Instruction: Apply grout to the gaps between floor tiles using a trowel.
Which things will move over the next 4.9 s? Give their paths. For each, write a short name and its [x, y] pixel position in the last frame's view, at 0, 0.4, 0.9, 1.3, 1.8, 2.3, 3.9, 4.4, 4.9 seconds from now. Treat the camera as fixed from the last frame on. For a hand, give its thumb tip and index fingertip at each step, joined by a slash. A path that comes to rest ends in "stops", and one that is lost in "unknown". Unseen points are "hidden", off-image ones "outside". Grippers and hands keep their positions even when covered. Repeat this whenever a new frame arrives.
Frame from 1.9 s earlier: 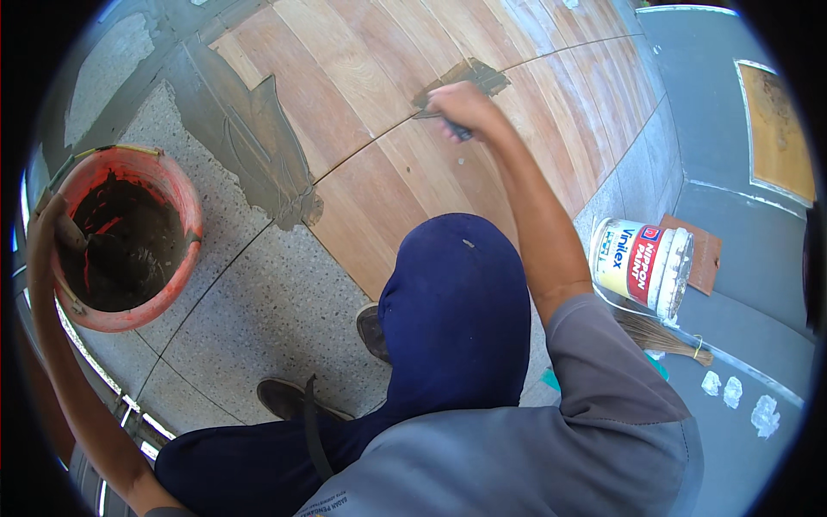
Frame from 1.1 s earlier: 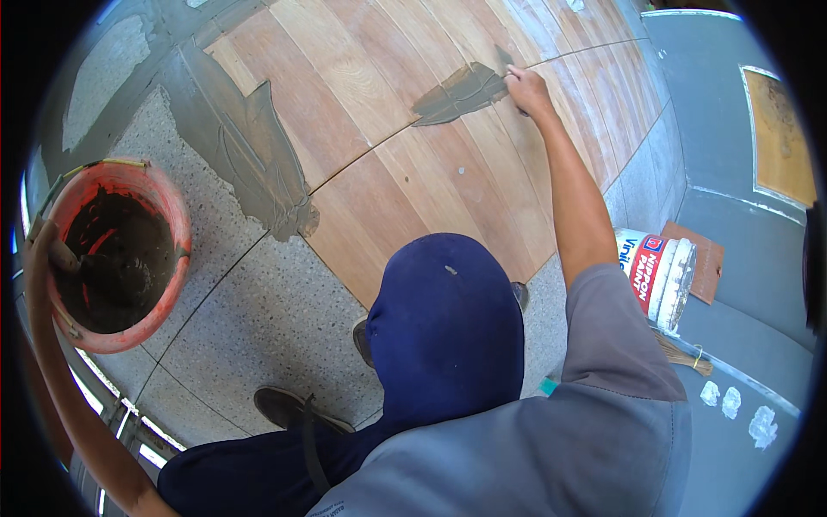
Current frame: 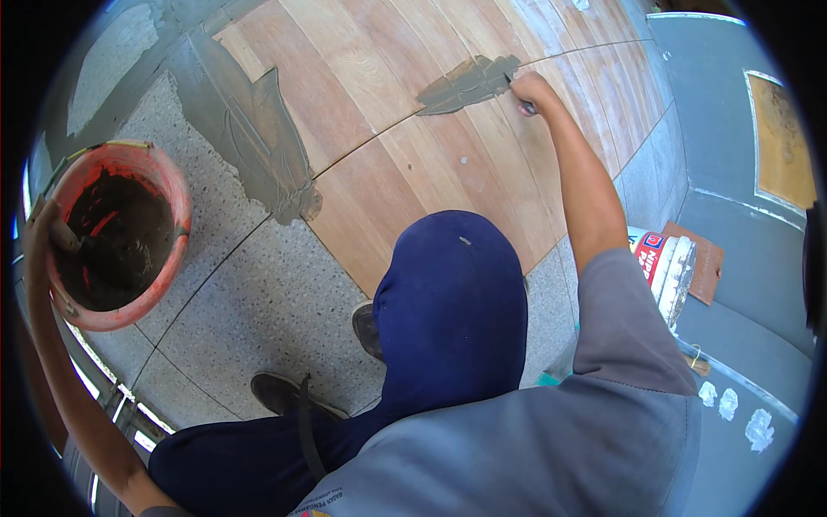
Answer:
putty knife with orange and black handle: [516, 88] [460, 122] [498, 93] [500, 93] [520, 80] [379, 133] [138, 213] [149, 183] [135, 248]
red plastic grout bucket: [114, 235] [122, 228] [119, 234] [110, 242] [110, 241] [122, 232] [118, 259] stops
wooden-handled trowel: [79, 247] [82, 234] [81, 242] [76, 256] [77, 254] [74, 231] [81, 249] [79, 250] [84, 235]
left hand: [51, 203]/[56, 205] [58, 185]/[63, 191] [58, 193]/[62, 196] [52, 212]/[57, 215] [51, 214]/[55, 219] [58, 193]/[66, 194] [69, 202]/[67, 190] [69, 204]/[71, 187] [80, 177]/[67, 175]
right hand: [509, 87]/[511, 100] [446, 122]/[449, 127] [492, 90]/[487, 82] [497, 96]/[498, 89] [512, 77]/[513, 87] [374, 137]/[373, 132] [139, 215]/[147, 210] [148, 183]/[159, 182] [132, 253]/[144, 249]

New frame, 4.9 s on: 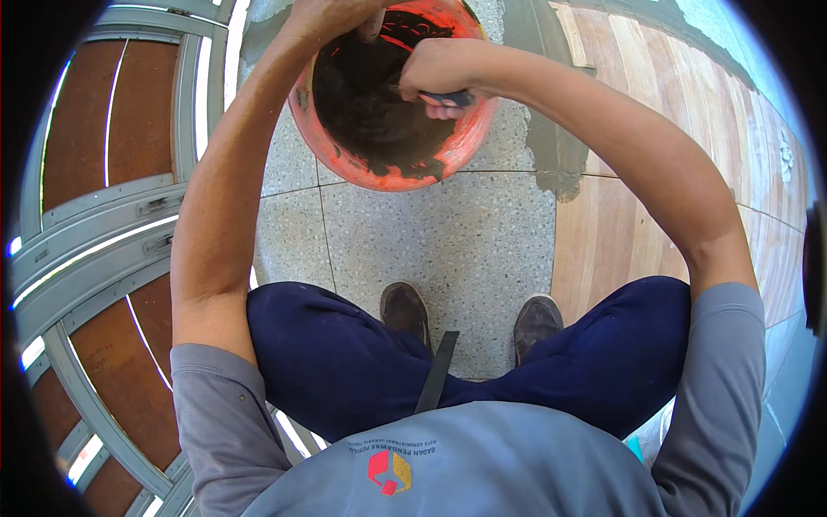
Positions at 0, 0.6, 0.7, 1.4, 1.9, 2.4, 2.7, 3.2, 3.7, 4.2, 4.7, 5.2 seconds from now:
putty knife with orange and black handle: [416, 93] [382, 91] [389, 93] [433, 100] [624, 150] [675, 218] [657, 202] [694, 216] [687, 192] [635, 200] [642, 201] [649, 201]
red plastic grout bucket: [392, 88] [414, 93] [416, 92] [417, 93] [404, 80] [375, 81] [368, 81] [392, 80] [395, 79] [408, 79] [391, 74] [357, 82]
wooden-handled trowel: [368, 36] [406, 25] [407, 26] [405, 35] [382, 30] [353, 33] [344, 36] [368, 32] [370, 32] [385, 33] [367, 32] [324, 50]
left hand: outside outside outside outside outside outside outside outside outside outside outside outside/[323, 1]
right hand: [407, 94]/[427, 102] [350, 86]/[354, 91] [357, 88]/[361, 92] [422, 91]/[411, 101] [647, 161]/[612, 139] [674, 223]/[679, 212] [641, 214]/[647, 208] [693, 211]/[688, 216] [681, 185]/[687, 191] [630, 184]/[627, 190] [608, 191]/[606, 192] [646, 183]/[642, 190]

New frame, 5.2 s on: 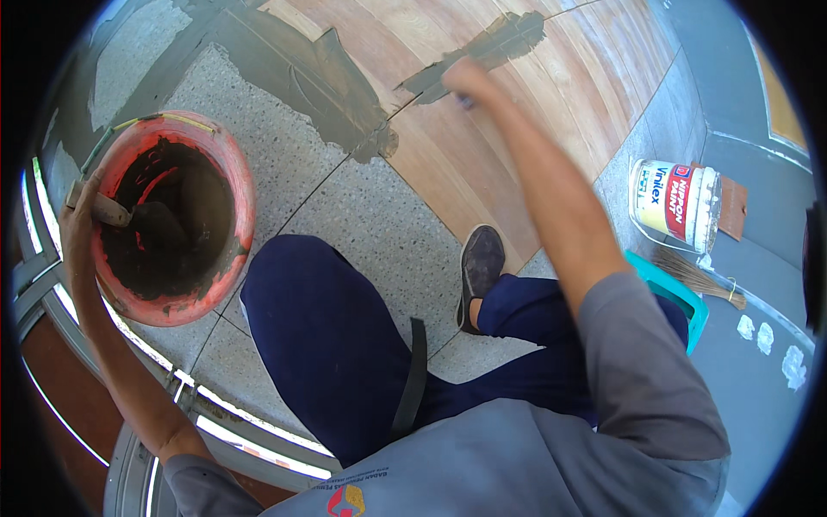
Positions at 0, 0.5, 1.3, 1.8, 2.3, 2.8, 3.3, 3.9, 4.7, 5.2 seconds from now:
putty knife with orange and black handle: [459, 90] [458, 123] [440, 120] [436, 140] [428, 129] [412, 122] [475, 96] [440, 108] [401, 152] [435, 120]
right hand: [444, 79]/[446, 88] [441, 103]/[442, 113] [432, 118]/[423, 118] [414, 116]/[421, 126] [420, 107]/[415, 110] [408, 119]/[414, 117] [460, 86]/[462, 96] [417, 95]/[418, 99] [402, 146]/[407, 148] [428, 122]/[432, 122]

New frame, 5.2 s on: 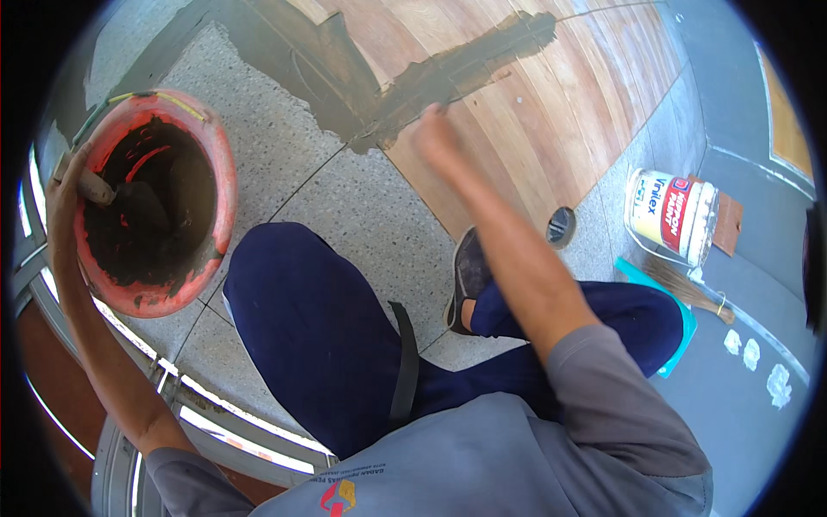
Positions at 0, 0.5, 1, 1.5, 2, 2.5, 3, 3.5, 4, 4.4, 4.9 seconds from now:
putty knife with orange and black handle: [437, 114] [522, 53] [419, 136] [556, 31] [435, 106] [512, 79] [378, 186] [375, 176] [372, 169] [389, 119] [414, 114]
red plastic grout bucket: [152, 203] [154, 202] [149, 204] [140, 220] [153, 201] [155, 201] [159, 196] stops
wooden-handled trowel: [111, 196] [113, 196] [111, 200] [104, 214] [115, 191] [113, 190] [116, 182] stops
left hand: [82, 149]/[89, 148] [84, 148]/[88, 152] [81, 151]/[87, 156] [71, 173]/[74, 178] [90, 136]/[90, 143] [89, 133]/[92, 142] [94, 123]/[96, 130] [95, 121]/[99, 127] [91, 132]/[95, 137] [95, 125]/[98, 131] [95, 123]/[99, 129]
right hand: [429, 116]/[434, 116] [512, 46]/[511, 52] [411, 113]/[417, 122] [553, 25]/[555, 35] [420, 112]/[423, 111] [498, 68]/[500, 76] [374, 167]/[379, 167] [363, 155]/[372, 165] [376, 196]/[378, 165] [382, 149]/[389, 148] [411, 138]/[416, 119]

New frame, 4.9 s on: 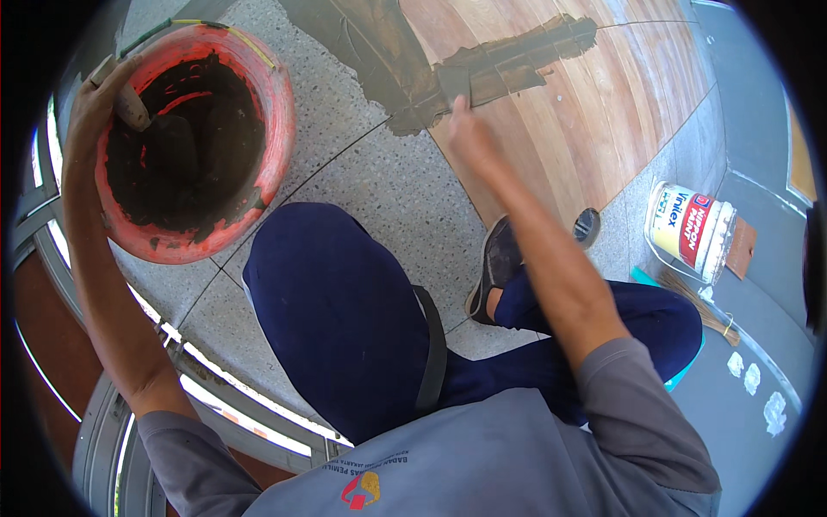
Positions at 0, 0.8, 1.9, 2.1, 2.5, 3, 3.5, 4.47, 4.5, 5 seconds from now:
putty knife with orange and black handle: [457, 98] [491, 76] [469, 131] [404, 137] [449, 107] [513, 108] [506, 87] [407, 153] [425, 142] [463, 119]
left hand: [133, 61]/[135, 70] [132, 58]/[135, 66] [133, 57]/[137, 66] [132, 58]/[135, 65] [134, 57]/[134, 68] [140, 50]/[138, 61] [139, 53]/[138, 65] [148, 39]/[146, 53] stops
right hand: [452, 121]/[458, 103] [470, 89]/[471, 82] [451, 127]/[460, 134] [391, 116]/[392, 122] [445, 111]/[454, 111] [499, 96]/[497, 105] [489, 66]/[484, 66] [418, 129]/[423, 120] [428, 116]/[432, 112] [460, 95]/[466, 96]

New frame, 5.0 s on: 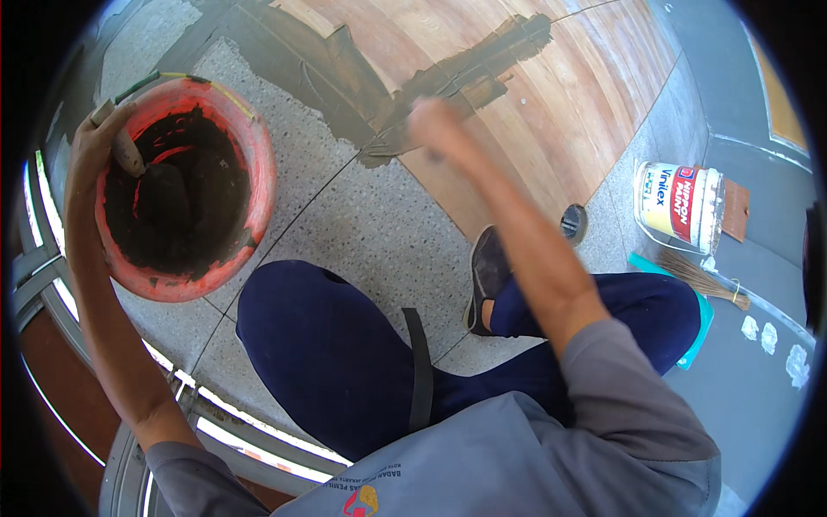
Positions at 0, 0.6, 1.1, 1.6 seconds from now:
putty knife with orange and black handle: [432, 140] [405, 92] [498, 88] [475, 92]
red plastic grout bucket: [182, 189] [182, 186] [184, 186] [208, 140]
wooden-handled trowel: [140, 172] [140, 170] [138, 180] [160, 164]
left hand: [127, 104]/[128, 116] [127, 105]/[126, 116] [129, 116]/[119, 133] [130, 98]/[128, 114]
right hand: [424, 117]/[431, 117] [389, 89]/[382, 88] [483, 90]/[485, 95] [469, 94]/[466, 99]

